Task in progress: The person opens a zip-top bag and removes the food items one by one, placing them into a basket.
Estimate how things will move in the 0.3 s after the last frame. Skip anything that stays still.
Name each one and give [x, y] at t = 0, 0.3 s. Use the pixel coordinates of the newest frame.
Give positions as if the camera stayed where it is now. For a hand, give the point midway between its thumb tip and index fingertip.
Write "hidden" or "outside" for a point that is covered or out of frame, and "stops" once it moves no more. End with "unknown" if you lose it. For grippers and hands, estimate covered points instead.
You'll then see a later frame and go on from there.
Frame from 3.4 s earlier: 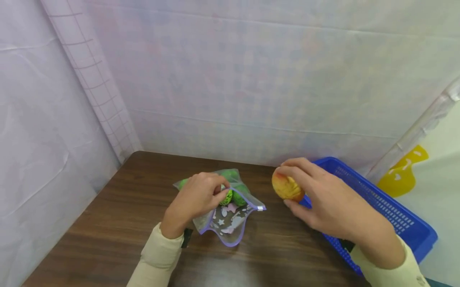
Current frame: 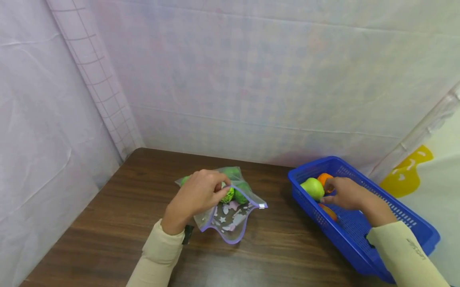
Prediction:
right hand: [319, 196] [308, 186]

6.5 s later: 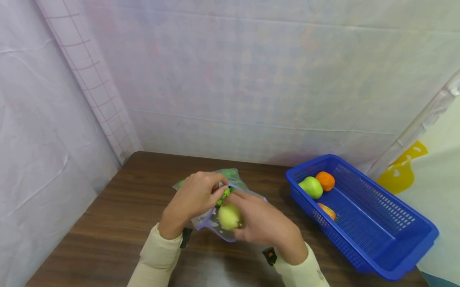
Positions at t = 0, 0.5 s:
pale yellow pear: [230, 216] [255, 198]
right hand: [227, 218] [250, 202]

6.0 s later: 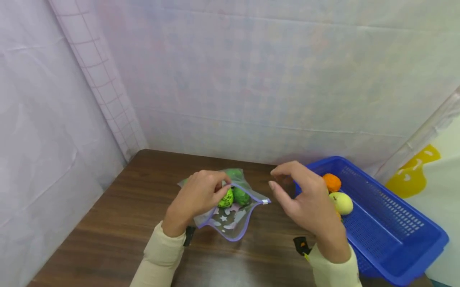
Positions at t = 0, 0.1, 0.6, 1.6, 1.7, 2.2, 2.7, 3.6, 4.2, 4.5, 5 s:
bumpy green artichoke: [225, 198] [225, 198] [225, 198] hidden hidden hidden hidden hidden hidden [223, 213] [228, 213]

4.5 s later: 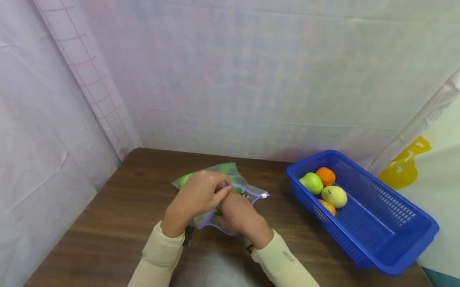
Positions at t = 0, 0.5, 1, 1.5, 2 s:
bumpy green artichoke: [219, 210] [223, 210] [232, 219] [258, 201] [285, 189]
right hand: [212, 207] [219, 208] [228, 220] [252, 206] [278, 195]

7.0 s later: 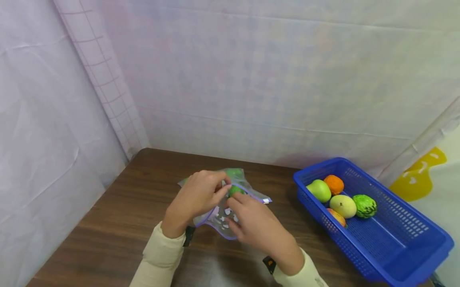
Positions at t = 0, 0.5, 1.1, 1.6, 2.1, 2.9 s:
left hand: [228, 186] [230, 188] [235, 192] stops
right hand: [224, 214] [222, 203] [223, 203] [226, 207] [229, 207] [226, 212]

